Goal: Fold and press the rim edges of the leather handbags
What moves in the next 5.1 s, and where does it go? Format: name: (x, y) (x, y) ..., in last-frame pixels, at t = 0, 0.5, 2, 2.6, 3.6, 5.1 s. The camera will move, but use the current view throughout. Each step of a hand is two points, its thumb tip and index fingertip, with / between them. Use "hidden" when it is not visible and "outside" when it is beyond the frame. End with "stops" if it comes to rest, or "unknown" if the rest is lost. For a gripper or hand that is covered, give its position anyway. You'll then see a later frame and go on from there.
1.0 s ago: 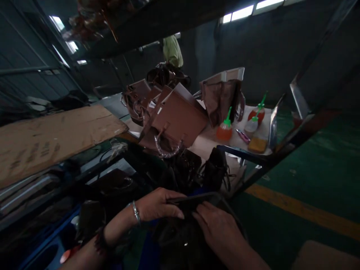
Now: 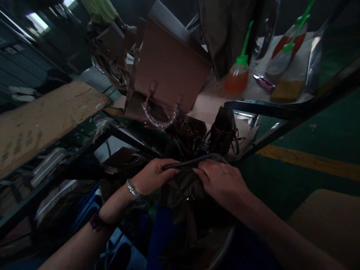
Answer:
dark olive leather handbag: (194, 214) (192, 205) (195, 203) (195, 202) (197, 187) (181, 199)
left hand: (179, 171)/(185, 167) (179, 164)/(181, 166) (181, 160)/(181, 162) (182, 161)/(181, 164) (188, 162)/(187, 164) (178, 167)/(184, 169)
right hand: (196, 168)/(200, 174) (193, 161)/(197, 167) (202, 161)/(204, 166) (203, 158)/(205, 163) (206, 155)/(202, 154) (198, 162)/(199, 163)

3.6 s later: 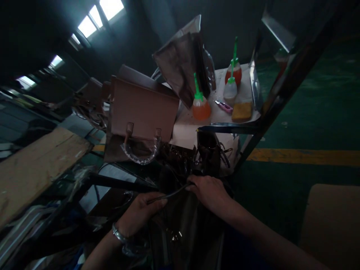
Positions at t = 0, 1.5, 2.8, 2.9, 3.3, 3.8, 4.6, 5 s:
dark olive leather handbag: (186, 229) (167, 254) outside outside outside outside outside outside
left hand: (170, 202)/(173, 202) (159, 213)/(168, 211) (125, 248)/(144, 235) (122, 251)/(140, 238) (136, 224)/(151, 219) (117, 250)/(140, 239) (127, 231)/(145, 223) (126, 231)/(143, 221)
right hand: (190, 185)/(187, 184) (180, 199)/(182, 199) (154, 210)/(157, 202) (151, 212)/(156, 211) (145, 216)/(145, 209) (175, 208)/(171, 220) (147, 210)/(148, 210) (146, 200)/(149, 200)

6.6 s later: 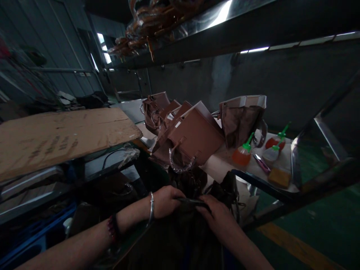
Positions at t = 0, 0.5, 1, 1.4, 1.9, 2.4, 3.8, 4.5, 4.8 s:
dark olive leather handbag: (174, 240) (176, 252) (176, 254) (174, 259) (169, 260) (170, 267) (152, 238) (156, 237) (156, 237)
left hand: (180, 205)/(189, 207) (185, 203)/(189, 207) (187, 205)/(189, 208) (188, 207)/(189, 209) (184, 204)/(185, 207) (185, 204)/(186, 209) (165, 207)/(169, 204) (164, 207)/(166, 209) (168, 208)/(167, 211)
right hand: (200, 206)/(196, 202) (200, 207)/(197, 197) (203, 207)/(199, 206) (204, 206)/(203, 207) (205, 200)/(203, 194) (192, 205)/(190, 205) (180, 196)/(177, 193) (177, 201)/(175, 202) (178, 198)/(176, 201)

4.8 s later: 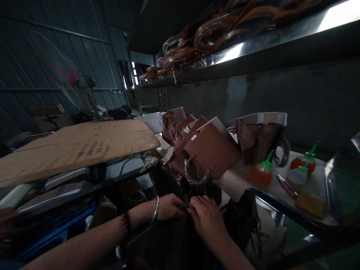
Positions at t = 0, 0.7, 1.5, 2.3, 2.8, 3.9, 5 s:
dark olive leather handbag: (172, 244) (173, 245) (183, 249) (183, 251) (187, 252) (187, 265) (182, 244)
left hand: (183, 216)/(182, 220) (187, 218)/(184, 221) (189, 216)/(188, 222) (189, 213)/(184, 219) (195, 223)/(194, 223) (184, 219)/(187, 222) (183, 210)/(184, 216)
right hand: (193, 208)/(192, 211) (194, 209)/(194, 212) (198, 212)/(197, 201) (197, 211)/(195, 213) (199, 213)/(197, 217) (206, 230)/(200, 234) (197, 211)/(193, 213)

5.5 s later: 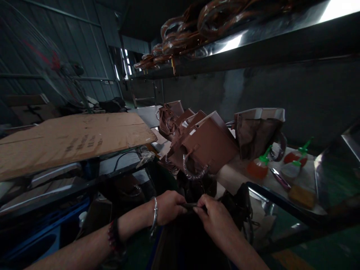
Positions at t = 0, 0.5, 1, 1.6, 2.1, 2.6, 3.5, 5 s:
dark olive leather handbag: (186, 242) (189, 246) (192, 249) (193, 246) (187, 239) (187, 223) (197, 221) (177, 217)
left hand: (184, 211)/(186, 216) (185, 204)/(185, 211) (186, 200)/(184, 208) (185, 202)/(187, 205) (181, 199)/(184, 202) (182, 195)/(183, 200) (185, 192)/(186, 196) (177, 194)/(180, 193)
right hand: (198, 208)/(198, 211) (198, 214)/(197, 197) (202, 211)/(200, 216) (197, 206)/(195, 206) (186, 199)/(189, 205) (186, 196)/(189, 204) (202, 197)/(199, 203) (188, 191)/(190, 196)

